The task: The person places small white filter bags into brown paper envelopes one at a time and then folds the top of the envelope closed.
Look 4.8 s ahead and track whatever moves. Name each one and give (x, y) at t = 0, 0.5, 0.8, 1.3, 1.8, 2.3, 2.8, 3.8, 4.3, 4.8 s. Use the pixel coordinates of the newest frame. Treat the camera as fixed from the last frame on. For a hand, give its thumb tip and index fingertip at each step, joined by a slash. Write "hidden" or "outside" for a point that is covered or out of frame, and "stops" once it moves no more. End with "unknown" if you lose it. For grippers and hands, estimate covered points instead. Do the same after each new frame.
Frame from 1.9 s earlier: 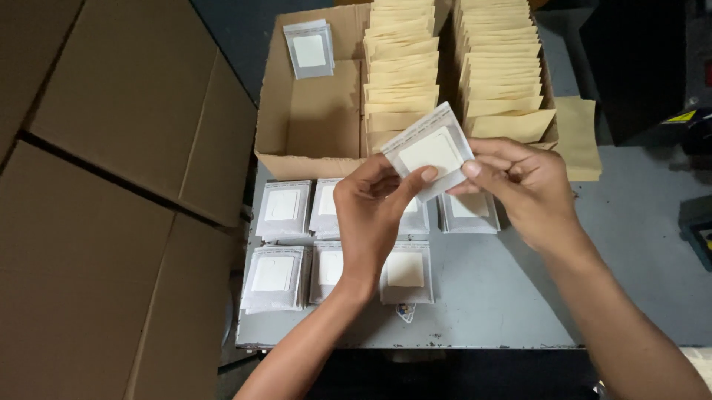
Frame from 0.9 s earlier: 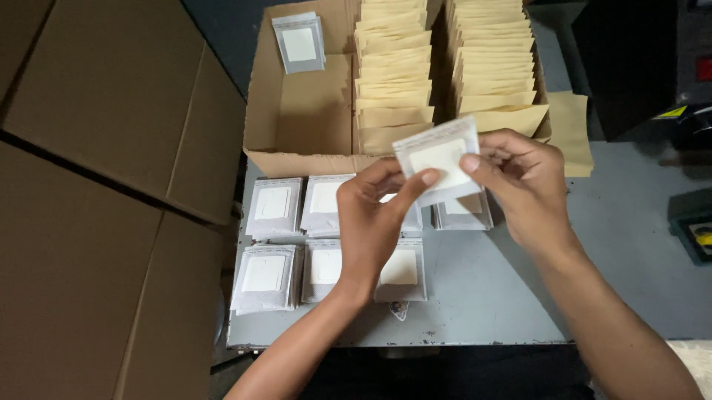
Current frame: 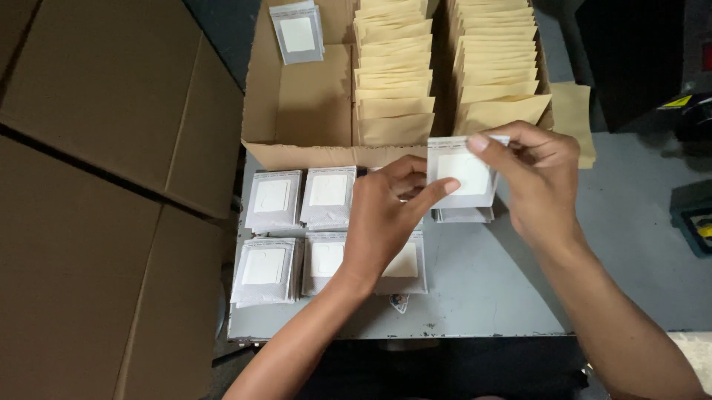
white filter bag: (463, 172) (458, 137) (446, 182) (402, 253) (398, 256) stops
white filter bag: (297, 34) (297, 34) (297, 34) (297, 34) (297, 34) (297, 34) (297, 34) (297, 34) (276, 27) (274, 19)
left hand: (456, 182)/(440, 174) (425, 180)/(410, 162) (362, 225)/(362, 211) (363, 301)/(364, 266) (361, 302)/(364, 265) (360, 302)/(364, 268) (340, 231)/(327, 194) (258, 68)/(279, 47) (260, 67)/(276, 53) (256, 67)/(272, 50)
right hand: (467, 138)/(469, 145) (463, 147)/(474, 149) (453, 204)/(467, 162) (409, 273)/(420, 235) (408, 278)/(416, 251) (416, 280)/(422, 255) (466, 239)/(465, 221) (308, 14)/(295, 6) (284, 32)/outside (290, 28)/outside

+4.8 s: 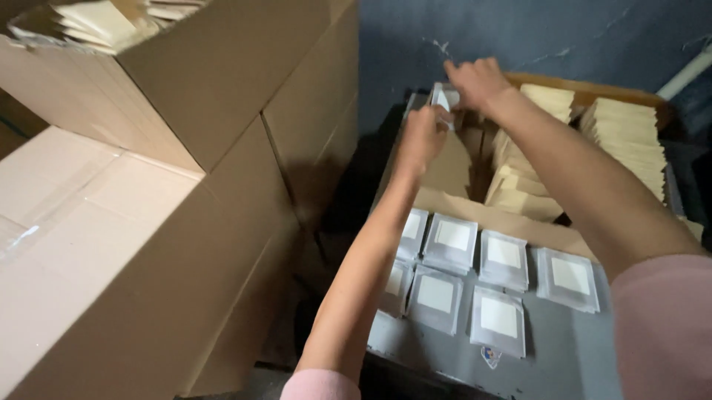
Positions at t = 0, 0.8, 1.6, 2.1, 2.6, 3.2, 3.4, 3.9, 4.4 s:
white filter bag: (444, 102) (526, 83) (597, 251) (579, 256) (592, 226) (576, 222) (585, 237) (606, 228) (592, 228)
left hand: (435, 131)/(452, 123) (447, 115)/(459, 108) (622, 231)/(608, 229) (596, 231)/(577, 235) (610, 246)/(584, 224) (596, 227)/(585, 219) (601, 234)/(588, 232) (609, 259)/(588, 256) (592, 228)/(576, 230)
right hand: (454, 112)/(454, 73) (541, 84)/(538, 68) (621, 232)/(620, 241) (608, 240)/(603, 249) (599, 242)/(603, 242) (612, 232)/(607, 228) (611, 233)/(612, 231) (619, 229)/(627, 232) (585, 249)/(602, 238)

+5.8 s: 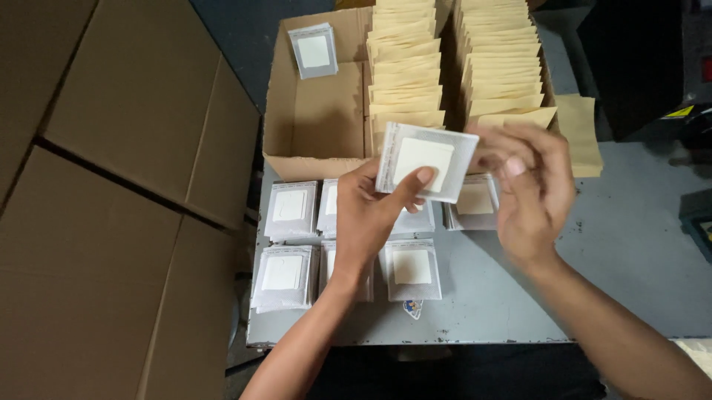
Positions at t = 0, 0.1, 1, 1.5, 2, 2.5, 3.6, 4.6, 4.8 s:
white filter bag: (425, 163) (435, 167) (439, 168) (442, 192) (456, 158) (441, 155) (429, 180) (447, 157) (445, 156)
left hand: (434, 174)/(420, 179) (439, 181)/(424, 183) (431, 170)/(423, 179) (432, 171)/(428, 195) (454, 190)/(437, 169) (432, 170)/(421, 168) (414, 160)/(412, 167) (435, 185)/(420, 164) (433, 187)/(420, 163)
right hand: (501, 157)/(503, 136) (487, 161)/(502, 116) (454, 160)/(451, 173) (457, 163)/(454, 172) (452, 165)/(466, 159) (439, 180)/(447, 159) (431, 192)/(425, 177) (443, 185)/(452, 158) (449, 173)/(455, 158)

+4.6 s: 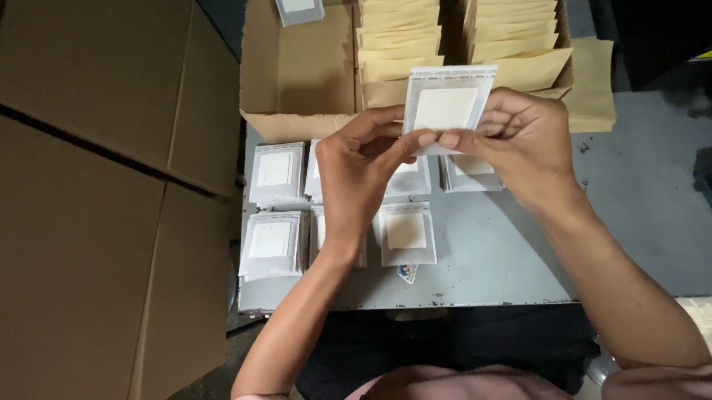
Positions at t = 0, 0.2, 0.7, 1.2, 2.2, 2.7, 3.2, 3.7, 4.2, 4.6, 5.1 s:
white filter bag: (446, 110) (444, 108) (442, 116) (421, 231) (409, 234) stops
white filter bag: (299, 6) (299, 6) (299, 6) (299, 6) (299, 6) (299, 6) (299, 6) outside outside outside (444, 101)
left hand: (431, 139)/(415, 115) (429, 142)/(414, 115) (412, 155)/(408, 154) (357, 257)/(360, 237) (340, 267)/(347, 247) (233, 85)/(244, 73) (247, 44)/(273, 29) (244, 48)/(265, 32) outside outside (419, 50)/(421, 92)
right hand: (441, 141)/(451, 109) (448, 127)/(455, 108) (457, 127)/(472, 126) (431, 244)/(440, 205) (454, 223)/(460, 206) unknown

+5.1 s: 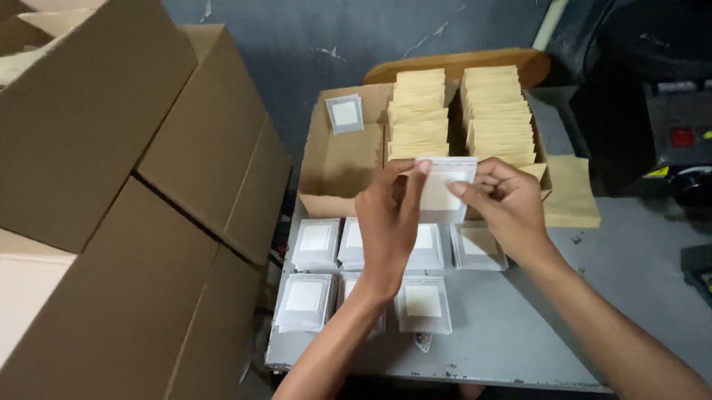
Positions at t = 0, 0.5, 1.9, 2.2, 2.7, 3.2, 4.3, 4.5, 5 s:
white filter bag: (445, 190) (460, 182) (447, 181) (453, 173) (454, 183) (450, 196) (442, 213) (451, 208) (503, 239)
left hand: (423, 160)/(426, 183) (454, 202)/(425, 164) (449, 196)/(428, 173) (455, 201)/(438, 182) (451, 201)/(438, 191) (435, 187)/(432, 202) (439, 192)/(431, 199) (438, 194)/(429, 200) (435, 199)/(434, 213)
right hand: (453, 188)/(458, 179) (456, 204)/(466, 181) (449, 209)/(454, 202) (463, 182)/(468, 172) (469, 184)/(472, 173) (463, 191)/(468, 187) (445, 209)/(455, 192) (458, 199)/(470, 185) (503, 235)/(528, 206)

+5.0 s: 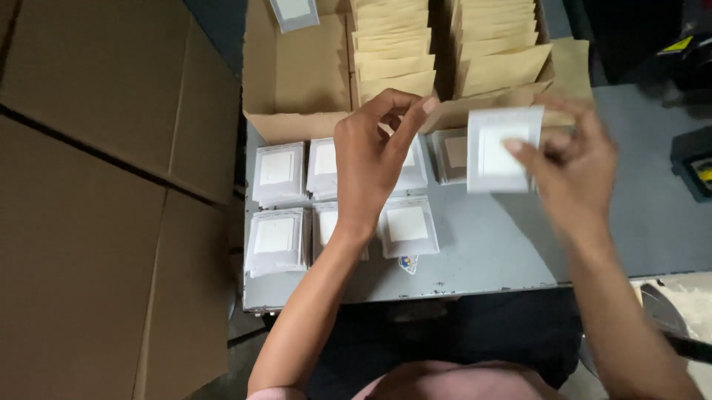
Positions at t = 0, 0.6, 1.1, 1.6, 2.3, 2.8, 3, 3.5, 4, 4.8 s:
white filter bag: (502, 150) (480, 225) stops
white filter bag: (294, 9) (294, 9) (294, 9) (294, 9) (294, 9) (285, 2) outside outside (446, 70) (455, 70)
left hand: (431, 101)/(427, 123) (440, 120)/(431, 130) (438, 120)/(429, 126) (407, 107)/(403, 106) (287, 40)/(307, 35) (282, 42)/(293, 33) (286, 38)/(297, 32) outside (430, 39)/(426, 49) (469, 94)/(442, 66)
right hand: (507, 144)/(541, 104) (483, 241)/(502, 210) (469, 258)/(472, 226) (502, 217)/(500, 186) outside outside outside outside (458, 27)/(460, 46) (464, 98)/(469, 102)

